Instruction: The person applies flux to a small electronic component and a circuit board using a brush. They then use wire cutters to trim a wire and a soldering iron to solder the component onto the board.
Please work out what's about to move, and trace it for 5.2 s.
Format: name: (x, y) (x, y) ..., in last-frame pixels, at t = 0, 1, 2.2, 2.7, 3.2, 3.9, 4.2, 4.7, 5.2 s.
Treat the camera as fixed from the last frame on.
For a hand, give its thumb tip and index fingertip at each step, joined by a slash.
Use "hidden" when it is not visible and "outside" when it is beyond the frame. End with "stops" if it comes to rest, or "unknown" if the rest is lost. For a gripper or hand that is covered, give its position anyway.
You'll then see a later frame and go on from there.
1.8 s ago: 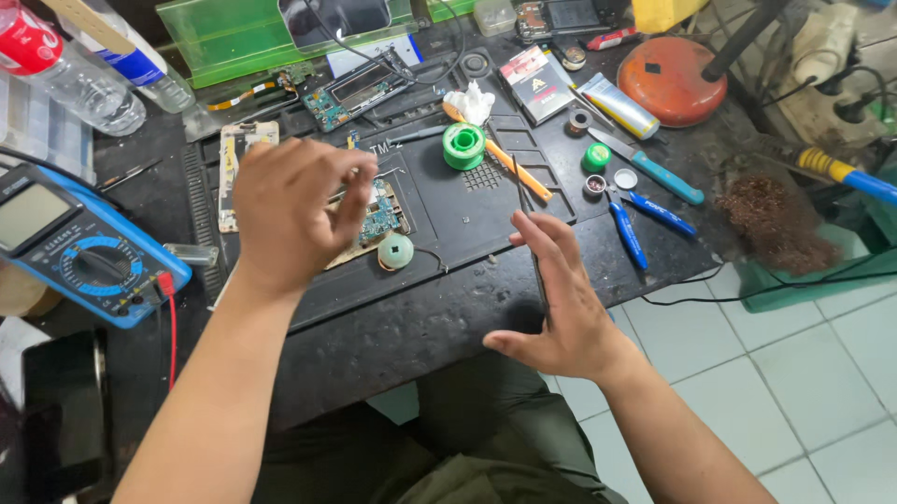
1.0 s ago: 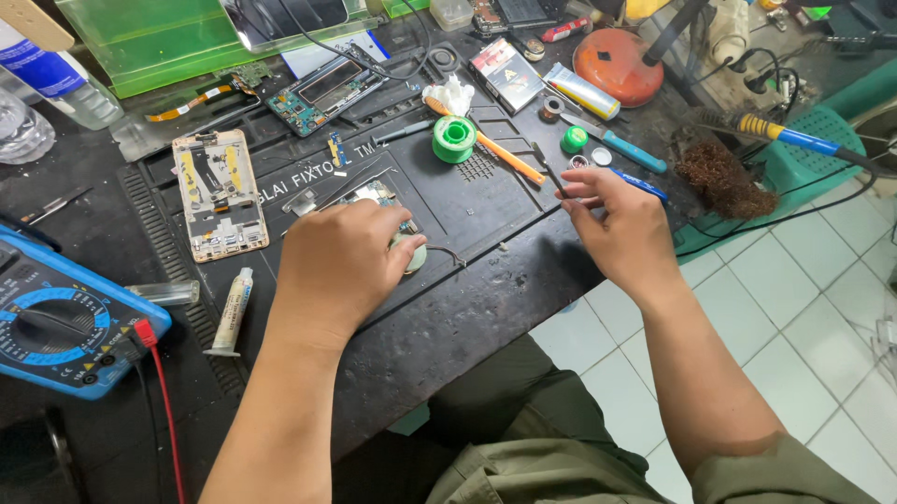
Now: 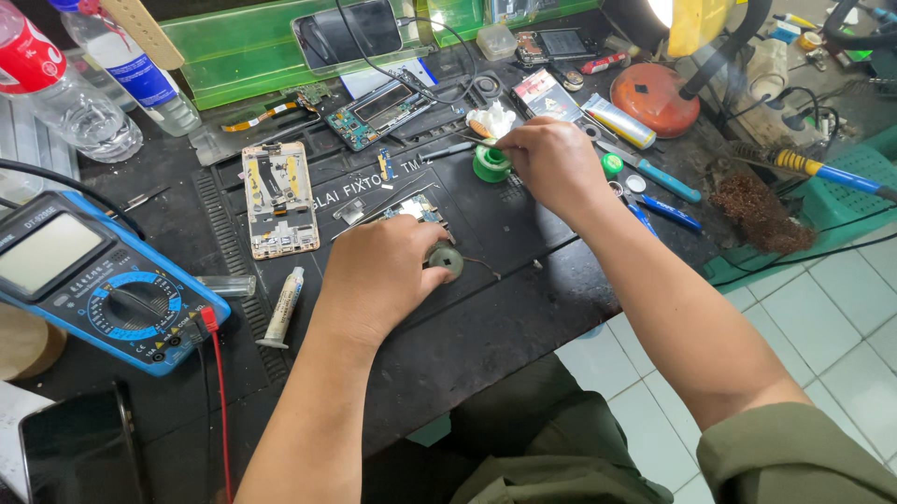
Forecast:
pale green desoldering wick spool: (444, 262) (448, 274) (462, 259) (447, 246) (451, 251) (446, 258) (467, 266) stops
thin flux brush: (484, 141) (529, 157) stops
left hand: (443, 272)/(444, 237) (459, 288)/(446, 261) (513, 250)/(510, 253) (494, 234)/(487, 240) (501, 242)/(490, 245) (492, 253)/(482, 270) (514, 266)/(505, 282) (520, 260)/(510, 270) (515, 257)/(504, 268)
right hand: (515, 147)/(504, 147) (504, 270)/(509, 269) (531, 243)/(535, 248) (542, 227)/(527, 225) (573, 199)/(547, 219) (554, 233)/(542, 257) (542, 248)/(520, 261) (537, 251)/(530, 270) (534, 248)/(525, 261)

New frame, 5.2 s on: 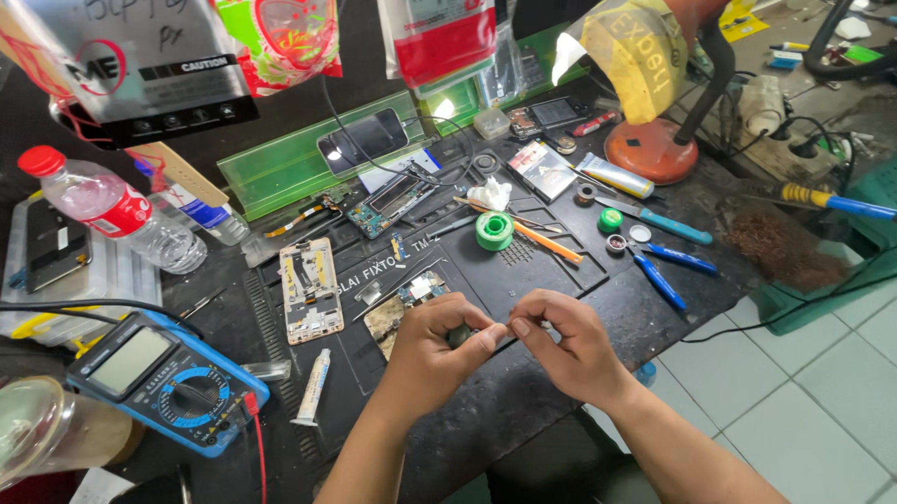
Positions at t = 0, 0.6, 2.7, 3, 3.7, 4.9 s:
blue and black soldering iron: outside outside hidden hidden (554, 276) (553, 261)
pale green desoldering wick spool: (460, 336) (502, 362) (489, 300) (481, 307) (486, 324) hidden
left hand: (500, 330)/(493, 340) (532, 352)/(520, 364) (516, 291)/(494, 258) (502, 291)/(494, 284) (526, 310)/(501, 322) (501, 296)/(520, 293)
right hand: (516, 321)/(513, 332) (584, 364)/(566, 356) unknown

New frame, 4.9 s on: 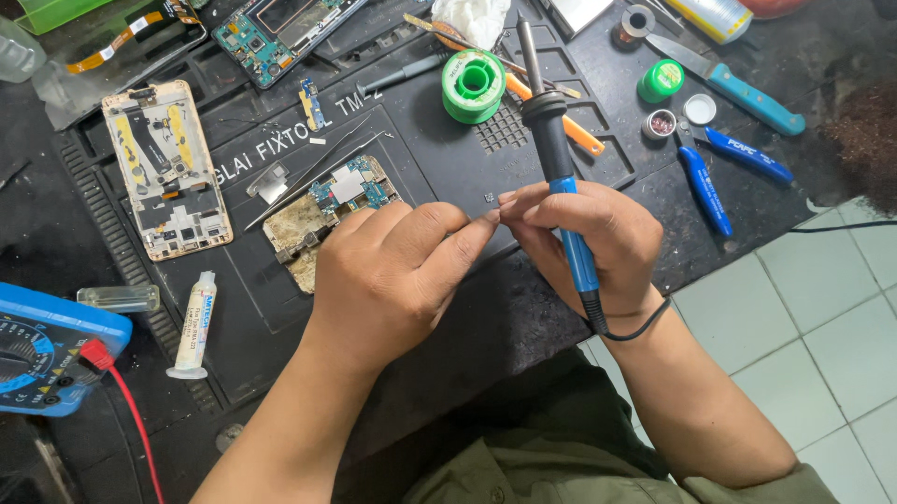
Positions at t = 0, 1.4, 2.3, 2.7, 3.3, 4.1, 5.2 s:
blue and black soldering iron: (559, 175) (601, 270) (604, 281) (584, 286) (650, 254) (598, 284) (582, 285)
pale green desoldering wick spool: hidden (496, 189) (476, 187) (475, 190) (475, 192) (480, 197) (483, 196)
left hand: (461, 225)/(493, 217) (483, 197)/(479, 208) (463, 190)/(449, 215) (464, 192)/(450, 217) (465, 195)/(448, 217) (463, 195)/(452, 221) (470, 199)/(453, 220)
right hand: (506, 220)/(532, 221) (592, 276)/(606, 254) (566, 267)/(592, 253) (553, 275)/(578, 265) (626, 241)/(628, 225) (562, 270)/(586, 260) (545, 276)/(567, 258)

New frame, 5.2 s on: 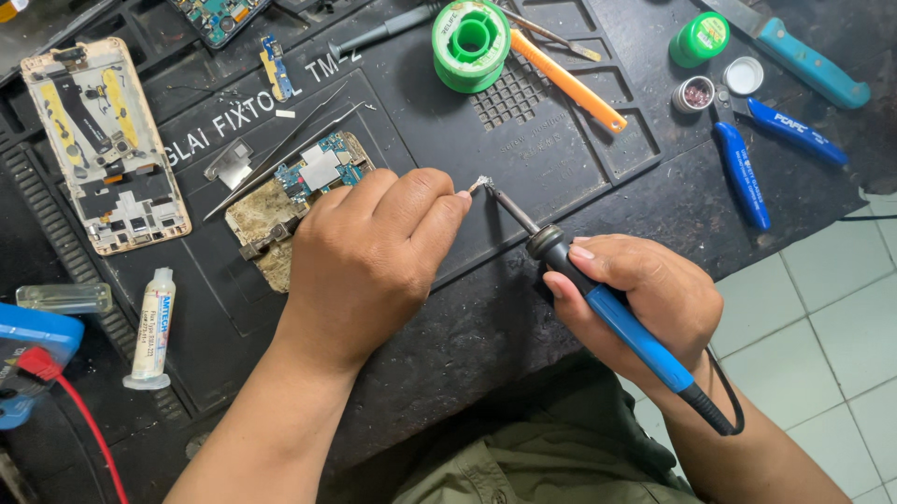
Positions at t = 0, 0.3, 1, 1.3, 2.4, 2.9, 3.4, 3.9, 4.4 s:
blue and black soldering iron: (591, 290) (592, 287) (589, 287) (580, 293) (581, 292) (573, 298) (570, 296) (573, 297) (577, 291)
left hand: (461, 188)/(441, 214) (460, 189)/(443, 217) (474, 185)/(454, 214) (454, 180)/(447, 219) (454, 178)/(446, 211) (464, 174)/(442, 217) (456, 176)/(446, 203) (446, 175)/(441, 219) (461, 172)/(457, 187)
right hand: (548, 278)/(575, 259) (556, 275)/(580, 258) (546, 274)/(575, 258) (541, 273)/(567, 269) (540, 270)/(572, 268) (542, 275)/(564, 264) (537, 273)/(556, 261) (545, 272)/(559, 261) (543, 264)/(567, 265)

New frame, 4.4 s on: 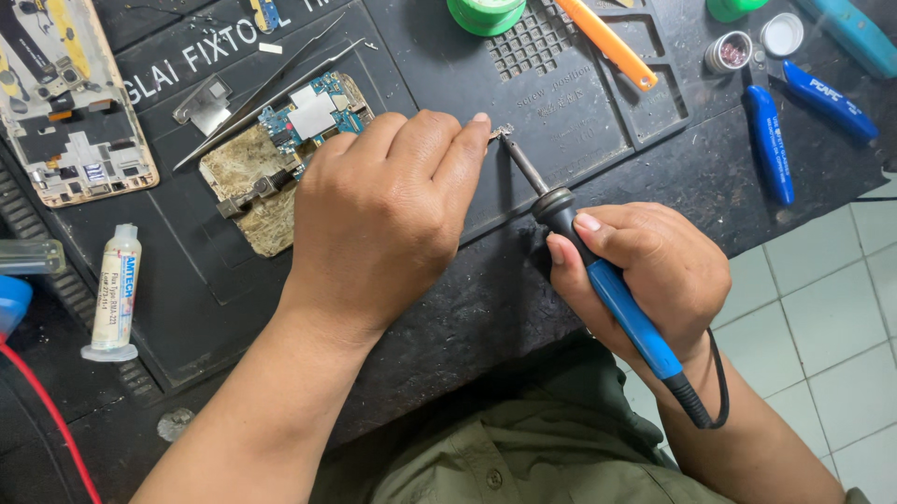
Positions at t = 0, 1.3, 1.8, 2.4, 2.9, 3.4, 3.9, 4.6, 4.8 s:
blue and black soldering iron: (594, 263) (598, 261) (594, 261) (597, 260) (600, 262) (598, 262) (600, 259) (619, 262) (607, 256)
left hand: (474, 125)/(469, 143) (471, 130)/(456, 172) (466, 132)/(447, 180) (473, 130)/(458, 172) (469, 131)/(454, 173) (472, 128)/(452, 179) (475, 122)/(459, 161) (473, 117)/(469, 144) (474, 118)/(469, 145)
right hand: (558, 234)/(586, 234) (561, 233)/(590, 230) (556, 234)/(580, 230) (560, 231)/(589, 230) (564, 235)/(590, 232) (562, 233)/(588, 233) (562, 231)/(589, 228) (584, 229)/(612, 228) (570, 230)/(598, 224)

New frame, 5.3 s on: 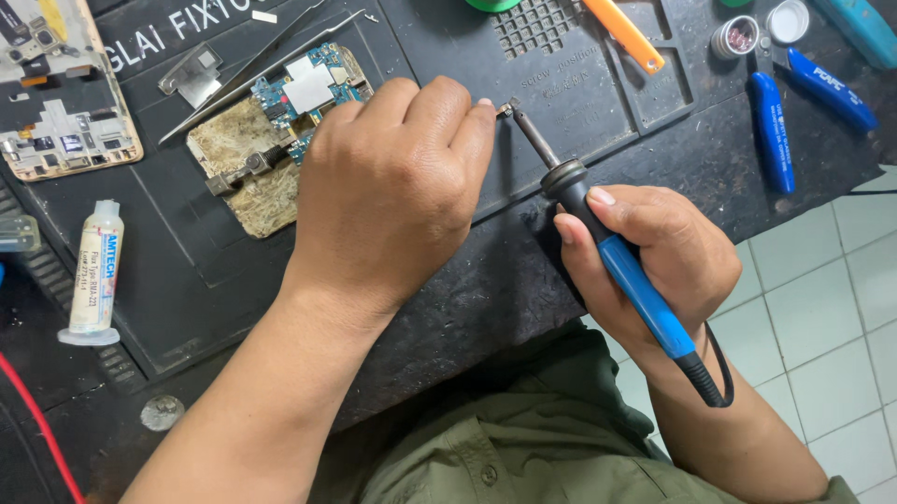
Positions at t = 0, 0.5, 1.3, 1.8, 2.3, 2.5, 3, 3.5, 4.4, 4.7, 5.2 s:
blue and black soldering iron: (607, 239) (599, 241) (603, 239) (612, 249) (604, 244) (595, 237) (597, 238) (611, 252) (595, 250) (609, 254) (594, 254)
pale green desoldering wick spool: (500, 111) (497, 115) (498, 110) (500, 117) (496, 105) (496, 105) (494, 112) (493, 114) (487, 125) stops
left hand: (471, 99)/(453, 155) (475, 100)/(451, 156) (479, 91)/(456, 137) (479, 95)/(462, 137) (474, 79)/(458, 115) (475, 85)/(464, 112) (471, 102)/(454, 141) (467, 97)/(455, 131) (457, 107)/(445, 149) (462, 105)/(446, 154) (459, 109)/(429, 175)
right hand: (568, 215)/(599, 208) (559, 215)/(587, 208) (563, 212)/(590, 206) (575, 212)/(600, 212) (566, 214)/(597, 211) (553, 213)/(582, 202) (556, 211)/(584, 215) (571, 219)/(598, 214) (555, 218)/(575, 220) (571, 217)/(589, 212) (555, 221)/(574, 218)

